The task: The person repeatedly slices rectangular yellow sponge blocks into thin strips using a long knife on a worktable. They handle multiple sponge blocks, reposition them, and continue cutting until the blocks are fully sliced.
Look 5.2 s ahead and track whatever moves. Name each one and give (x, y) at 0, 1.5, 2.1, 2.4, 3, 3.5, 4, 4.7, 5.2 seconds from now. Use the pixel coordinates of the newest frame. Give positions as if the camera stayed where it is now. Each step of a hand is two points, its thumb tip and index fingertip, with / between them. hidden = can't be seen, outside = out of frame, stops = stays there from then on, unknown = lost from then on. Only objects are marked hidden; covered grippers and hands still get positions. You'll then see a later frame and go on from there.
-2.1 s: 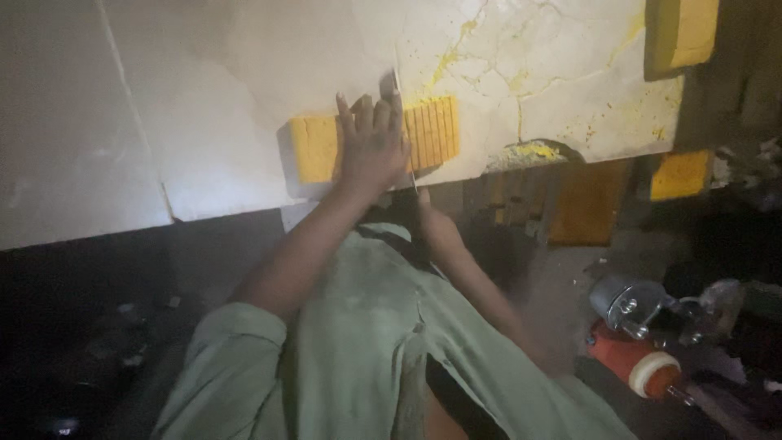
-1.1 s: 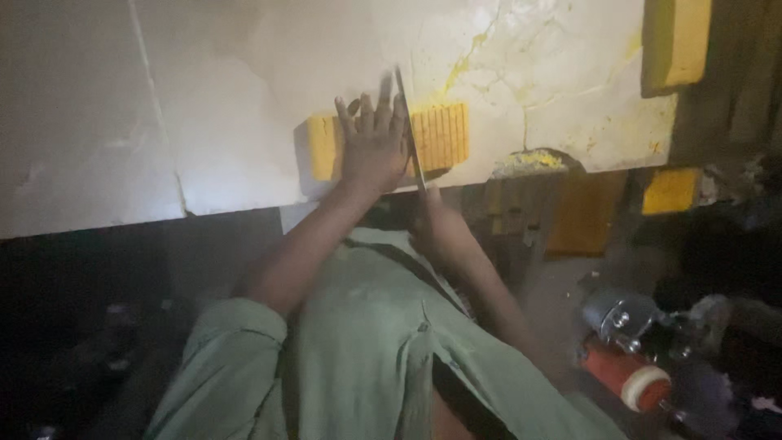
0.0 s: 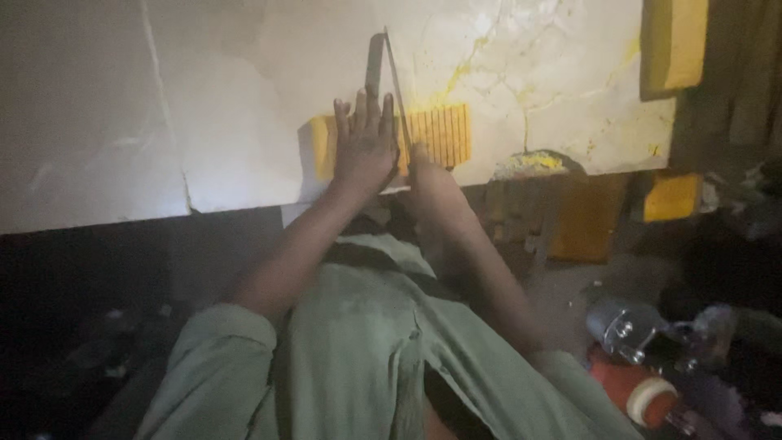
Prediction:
long knife: (400, 100) (393, 152) (380, 116) (383, 145) (378, 148) (379, 151) (361, 76) (351, 81) (358, 94)
yellow sponge block: (391, 142) (391, 136) (393, 135) (393, 138) (391, 133) (389, 123) (391, 126) (393, 130) (396, 131)
left hand: (397, 137)/(386, 92) (380, 138)/(372, 95) (377, 135)/(366, 89) (377, 138)/(364, 92) (371, 134)/(358, 89) (364, 122)/(354, 78) (363, 129)/(352, 78) (357, 125)/(347, 82) (361, 124)/(342, 80)
right hand: (403, 164)/(397, 175) (406, 209)/(407, 211) (382, 207)/(397, 172) (386, 229)/(406, 197) (393, 199)/(383, 214) (400, 227)/(400, 192) (370, 162)/(380, 139) (358, 168)/(368, 167) (363, 165)/(377, 159)

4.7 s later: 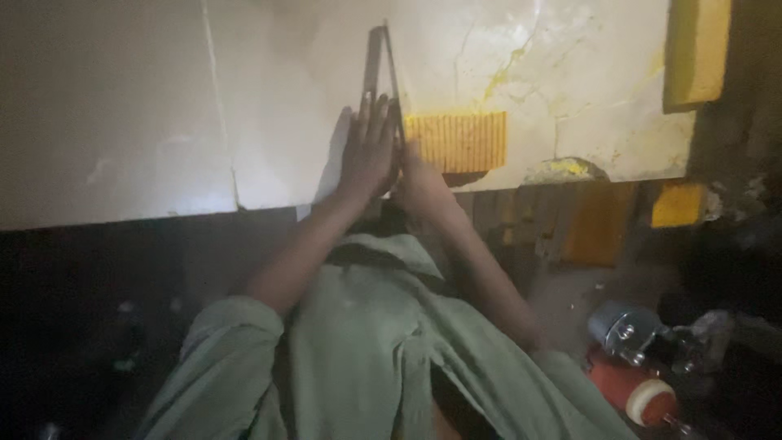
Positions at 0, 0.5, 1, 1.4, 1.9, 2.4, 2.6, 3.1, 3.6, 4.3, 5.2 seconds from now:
long knife: (398, 98) (398, 109) (398, 157) (397, 166) (381, 96) (386, 127) (376, 105) (383, 125) (376, 121) (368, 120) (505, 92)
left hand: (397, 138)/(391, 98) (400, 138)/(387, 96) (387, 144)/(384, 104) (389, 144)/(381, 105) (383, 144)/(377, 103) (379, 146)/(375, 103) (379, 147)/(372, 105) (377, 147)/(366, 107) (372, 144)/(356, 106) (345, 147)/(327, 107) (413, 166)/(405, 108)
right hand: (403, 179)/(409, 178) (401, 176)/(411, 171) (405, 224)/(415, 217) (392, 242)/(403, 203) (389, 191)/(397, 154) (391, 212)/(405, 184) (378, 173)/(387, 170) (386, 213)/(401, 194) (369, 208)/(381, 187) (375, 218)/(386, 182) (509, 170)/(513, 153)

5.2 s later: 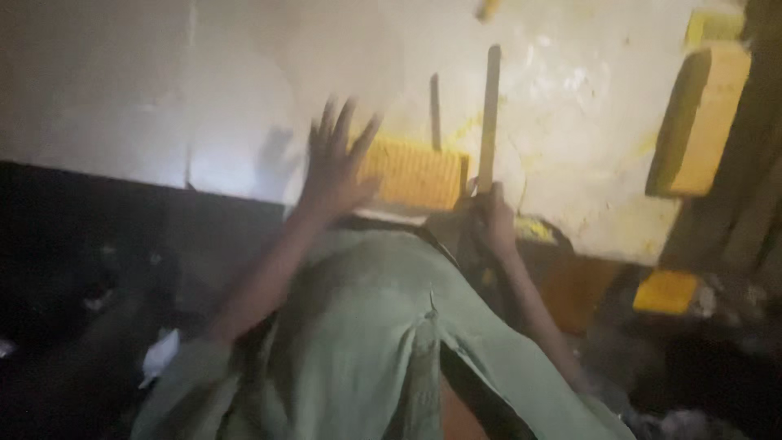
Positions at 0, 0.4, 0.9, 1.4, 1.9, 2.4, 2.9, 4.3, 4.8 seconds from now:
long knife: (489, 132) (412, 42) outside outside (609, 18) (526, 248) (620, 282) (570, 242) (555, 204)
yellow sponge block: (409, 174) (332, 100) outside outside hidden hidden hidden hidden hidden
yellow sponge block: (706, 120) (706, 120) (706, 120) (706, 120) (706, 120) (706, 120) (708, 127) hidden (665, 178)
left hand: (374, 183)/(373, 124) (285, 135)/(268, 87) outside outside (240, 149)/(211, 106) (492, 226)/(516, 193) (703, 171)/(725, 159) unknown
right hand: (477, 209)/(484, 194) (396, 120)/(403, 115) outside outside (604, 69)/(606, 75) (534, 301)/(543, 296) (585, 303)/(596, 310) (537, 292)/(551, 290) (507, 262)/(520, 260)

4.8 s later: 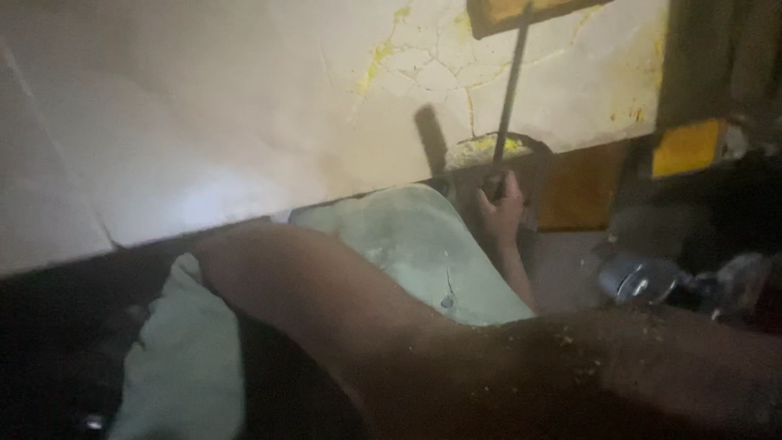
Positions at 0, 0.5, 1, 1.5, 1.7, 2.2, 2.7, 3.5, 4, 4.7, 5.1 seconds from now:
long knife: (510, 104) (466, 164) (512, 143) (441, 103) (405, 133) (393, 82) (396, 113) (378, 72) (391, 115) (388, 121) (375, 116)
yellow sponge block: (532, 10) outside (459, 14) (334, 135) (318, 140) stops
left hand: outside (587, 46)/outside (433, 71)/outside (406, 158)/(399, 83) (397, 162)/(389, 86) (395, 132)/(386, 85) (396, 147)/(389, 100) (382, 119)/(370, 78) (386, 131)/(369, 81) (382, 133)/(364, 86) (373, 131)/(358, 84)
right hand: (480, 191)/(492, 183) (445, 229)/(460, 227) (493, 204)/(503, 195) (456, 179)/(462, 162) (430, 209)/(437, 187) (404, 180)/(421, 146) (409, 200)/(414, 185) (399, 168)/(405, 142) (411, 204)/(416, 168) (403, 215)/(413, 179) (387, 207)/(395, 164)

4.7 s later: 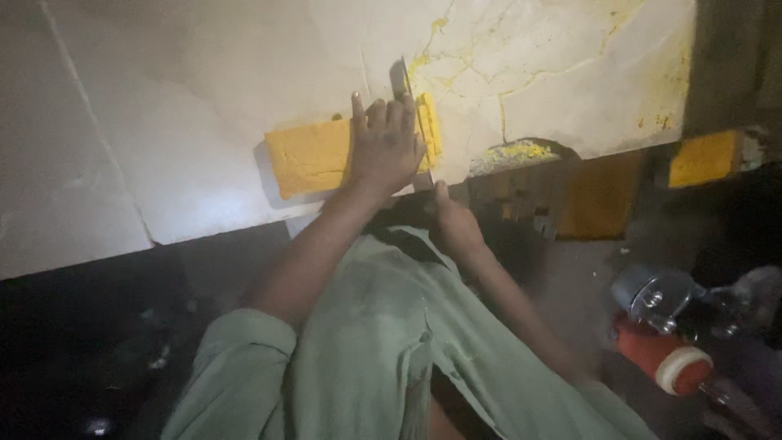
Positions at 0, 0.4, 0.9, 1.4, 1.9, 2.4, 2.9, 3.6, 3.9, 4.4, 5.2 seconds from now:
long knife: (420, 128) (415, 122) (409, 91) (416, 149) (414, 154) (422, 181) (389, 77) (387, 85) (420, 187) (373, 80) (364, 85)
left hand: (417, 139)/(401, 94) (409, 138)/(396, 91) (409, 129)/(393, 86) (407, 138)/(391, 98) (399, 139)/(385, 97) (401, 144)/(385, 102) (393, 135)/(380, 92) (385, 131)/(372, 87) (388, 142)/(372, 100) (384, 133)/(366, 87) (375, 136)/(356, 91)
right hand: (433, 221)/(443, 185) (424, 211)/(432, 170) (416, 190)/(435, 157) (428, 237)/(437, 198) (431, 230)/(435, 206) (432, 253)/(436, 221) (410, 159)/(416, 153) (404, 178)/(413, 149) (444, 252)/(443, 232) (397, 169)/(394, 150) (390, 191)/(393, 147)

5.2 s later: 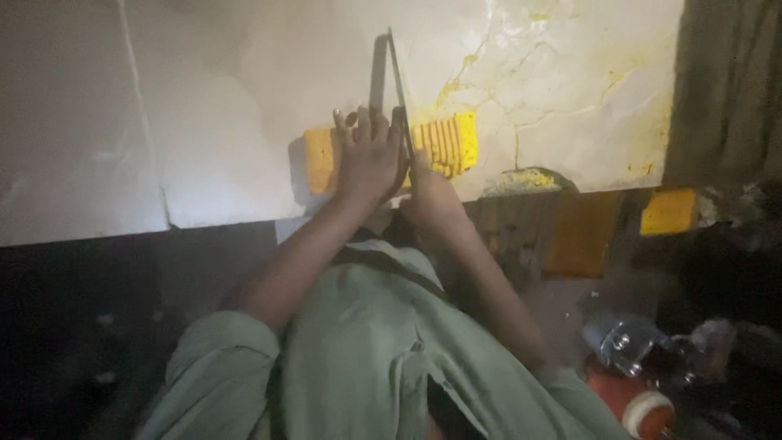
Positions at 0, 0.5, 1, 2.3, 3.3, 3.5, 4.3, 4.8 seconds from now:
long knife: (403, 104) (406, 144) (438, 138) (409, 198) (389, 111) (393, 169) (398, 204) (369, 97)
left hand: (404, 151)/(393, 108) (403, 151)/(392, 109) (323, 154)/(302, 108) (394, 155)/(383, 117) (383, 151)/(376, 107) (384, 153)/(373, 115) (380, 155)/(368, 117) (374, 152)/(362, 106)
right hand: (414, 203)/(421, 163) (413, 218)/(416, 201) (421, 223)/(437, 203) (417, 260)/(421, 239) (389, 199)/(404, 171) (388, 258)/(407, 219) (384, 275)/(404, 235) (382, 204)/(393, 165)

